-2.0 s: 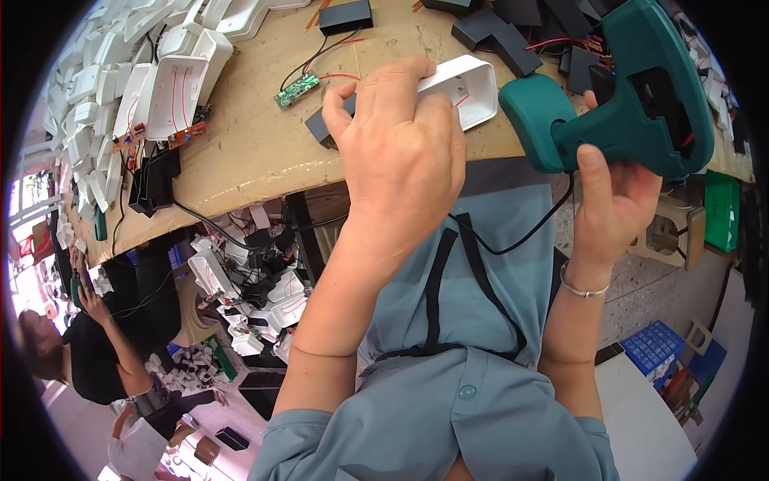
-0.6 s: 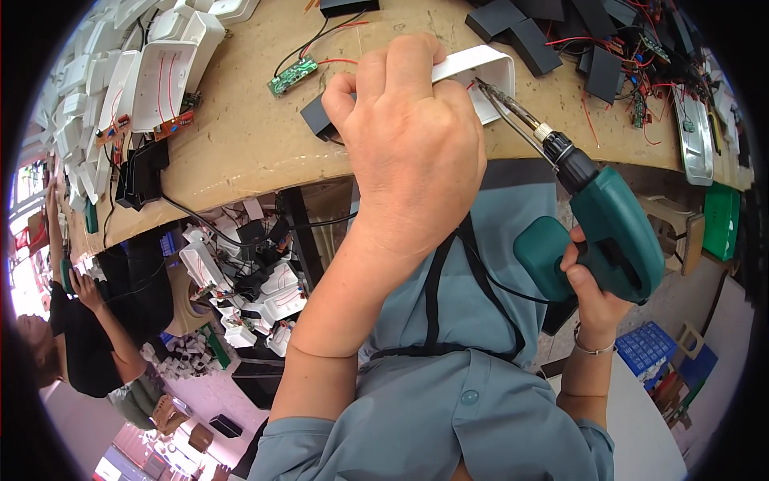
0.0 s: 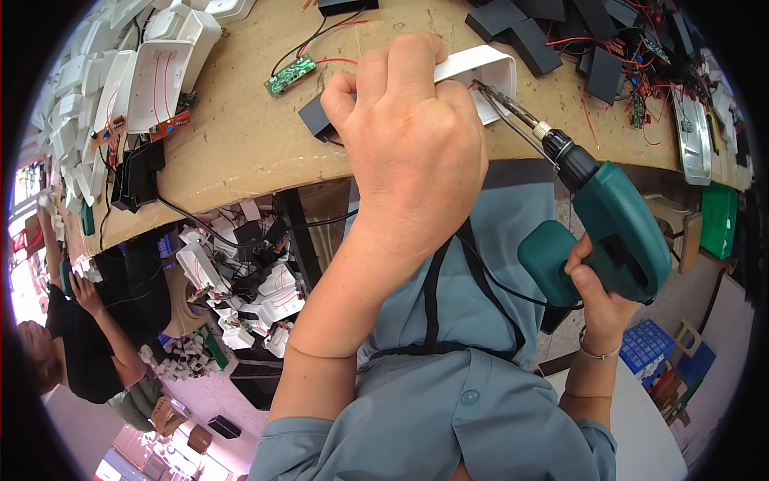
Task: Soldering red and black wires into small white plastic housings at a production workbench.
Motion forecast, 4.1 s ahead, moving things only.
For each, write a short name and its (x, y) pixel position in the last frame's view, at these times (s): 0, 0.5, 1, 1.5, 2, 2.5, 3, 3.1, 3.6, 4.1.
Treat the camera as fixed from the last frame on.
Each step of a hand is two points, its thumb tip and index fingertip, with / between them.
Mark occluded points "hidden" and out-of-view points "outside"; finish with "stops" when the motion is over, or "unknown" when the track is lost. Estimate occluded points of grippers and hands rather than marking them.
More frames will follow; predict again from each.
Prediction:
green soldering gun: (609, 232) (608, 230) (613, 234) (614, 239) (658, 258) (695, 196) (615, 68) (656, 86) (666, 90) (654, 80)
white plastic housing: (476, 84) (476, 83) (475, 84) (477, 85) (474, 85) (454, 99) stops
left hand: (452, 101)/(445, 99) (453, 102)/(447, 100) (452, 103)/(446, 101) (453, 102)/(446, 100) (450, 103)/(444, 105) (426, 207)/(436, 194) (437, 237)/(443, 213) (433, 219)/(435, 203) (445, 201)/(446, 188) (462, 204)/(484, 189)
right hand: (572, 270)/(594, 218) (572, 270)/(596, 212) (574, 276)/(604, 214) (573, 282)/(608, 217) (614, 294)/(650, 228) (666, 186)/(701, 139) (535, 117)/(595, 72) (550, 108)/(623, 63) (567, 113)/(625, 64) (561, 114)/(634, 71)

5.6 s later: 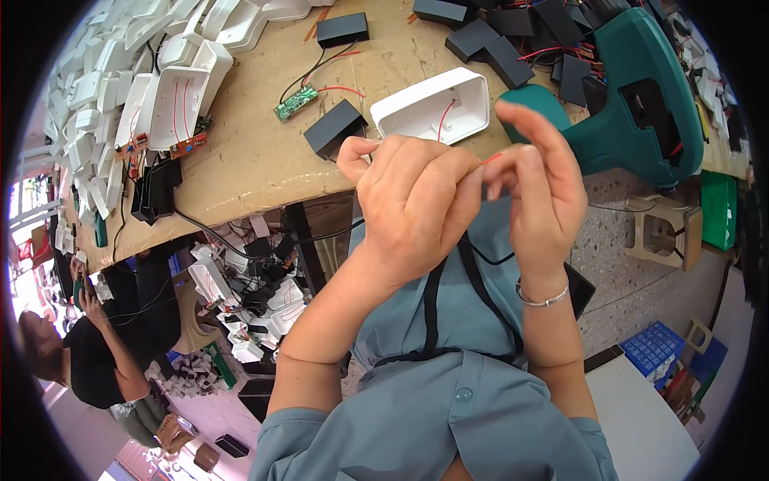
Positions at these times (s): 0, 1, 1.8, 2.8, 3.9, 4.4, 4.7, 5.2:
green soldering gun: (637, 108) (637, 108) (637, 108) (636, 109) (560, 233) (560, 221) stops
white plastic housing: (433, 109) (437, 96) (436, 88) (443, 87) (444, 86) (442, 85) (438, 86) (447, 86)
black battery holder with wired circuit board: (334, 129) (302, 122) stops
left hand: (471, 174)/(472, 167) (427, 109)/(422, 98) (421, 90)/(416, 83) (428, 85)/(424, 78) (439, 70)/(433, 67) (435, 68)/(434, 64) (435, 65)/(433, 58) (418, 89)/(416, 87)
right hand: (523, 148)/(510, 111) (489, 149)/(495, 92) (483, 159)/(498, 99) (586, 131)/(615, 96) (514, 263)/(523, 256) (509, 263)/(534, 219) (509, 263)/(531, 220) (512, 262)/(532, 228)

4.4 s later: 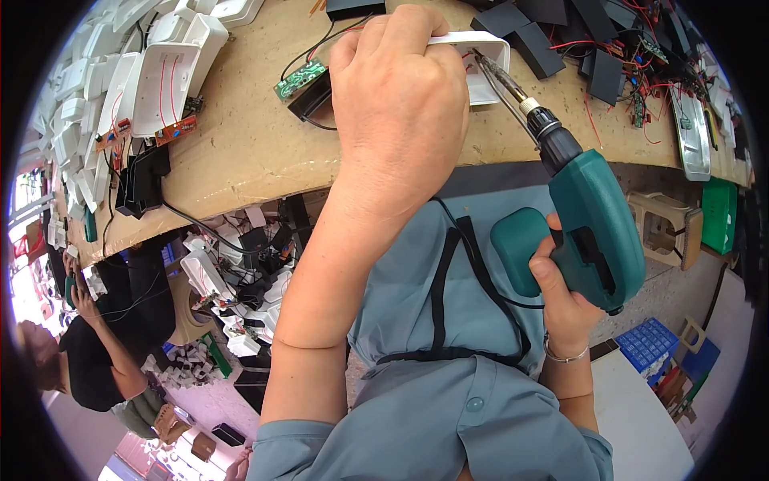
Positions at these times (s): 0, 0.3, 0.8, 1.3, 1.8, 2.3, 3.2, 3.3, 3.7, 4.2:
green soldering gun: (589, 226) (586, 224) (588, 222) (589, 225) (586, 224) (587, 241) (628, 263) (632, 261) (641, 246) (646, 248)
white plastic housing: (473, 67) (473, 68) (475, 69) (475, 69) (476, 68) (475, 69) (477, 77) (472, 69) (84, 72) (129, 68)
black battery holder with wired circuit board: (310, 99) (309, 100) (310, 99) (312, 99) (314, 98) (314, 99) (318, 87) (318, 87) (137, 177) (125, 178)
left hand: (467, 48)/(465, 43) (469, 44)/(469, 36) (443, 70)/(441, 68) (444, 73)/(440, 69) (446, 70)/(441, 68) (446, 69)/(444, 67) (442, 94)/(458, 33) (433, 95)/(445, 35) (84, 78)/(86, 58) (150, 53)/(96, 68)
right hand: (528, 264)/(557, 219) (528, 264)/(554, 221) (531, 262)/(554, 228) (529, 267)/(557, 216) (527, 256)/(542, 245) (527, 277)/(557, 223) (576, 271)/(622, 226) (579, 271)/(626, 225) (587, 262)/(625, 211) (590, 260)/(632, 208)

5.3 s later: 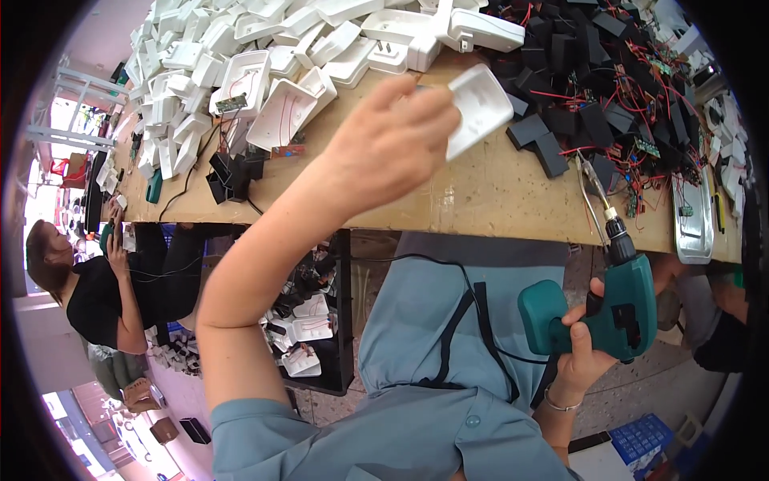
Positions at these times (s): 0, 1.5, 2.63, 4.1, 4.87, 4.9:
green soldering gun: (621, 307) (634, 201) stops
white plastic housing: (475, 108) (482, 170) stops
black battery holder with wired circuit board: hidden (385, 159) (418, 161) (331, 177) (342, 225) (343, 224)
left hand: (429, 146)/(426, 143) (386, 150)/(396, 129) (406, 149)/(408, 138) (445, 222)/(461, 188) (463, 207)/(468, 200) (464, 208)/(471, 201)
right hand: (577, 319)/(620, 283) (590, 204)/(627, 172) (470, 166)/(462, 154) (463, 210)/(458, 200) (508, 216)/(503, 205) (506, 218)/(501, 207)

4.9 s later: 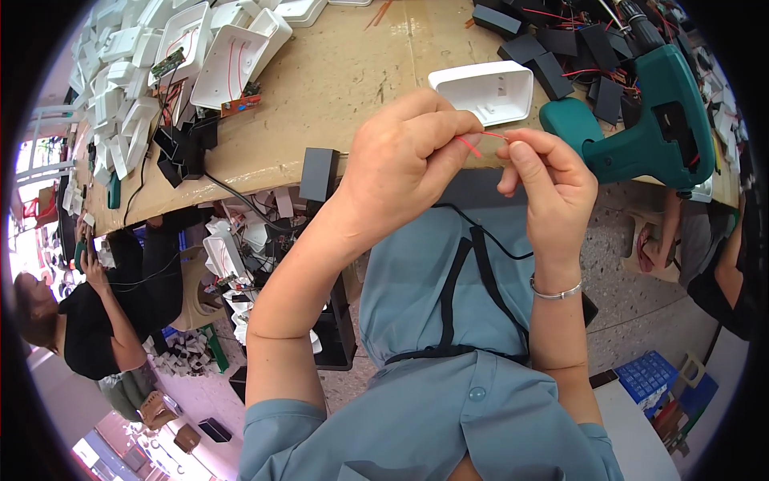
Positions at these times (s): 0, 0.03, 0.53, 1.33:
green soldering gun: (661, 123) (661, 123) (661, 123) (686, 192)
white plastic housing: (483, 93) (483, 93) (483, 93) (500, 94)
black battery holder with wired circuit board: (318, 174) (319, 173) (329, 176) (496, 101)
left hand: (465, 134)/(471, 125) (467, 136)/(474, 126) (478, 138)/(481, 127) (484, 105)/(483, 100)
right hand: (519, 142)/(511, 131) (517, 145)/(509, 133) (603, 221)/(610, 194) (640, 188)/(671, 151)

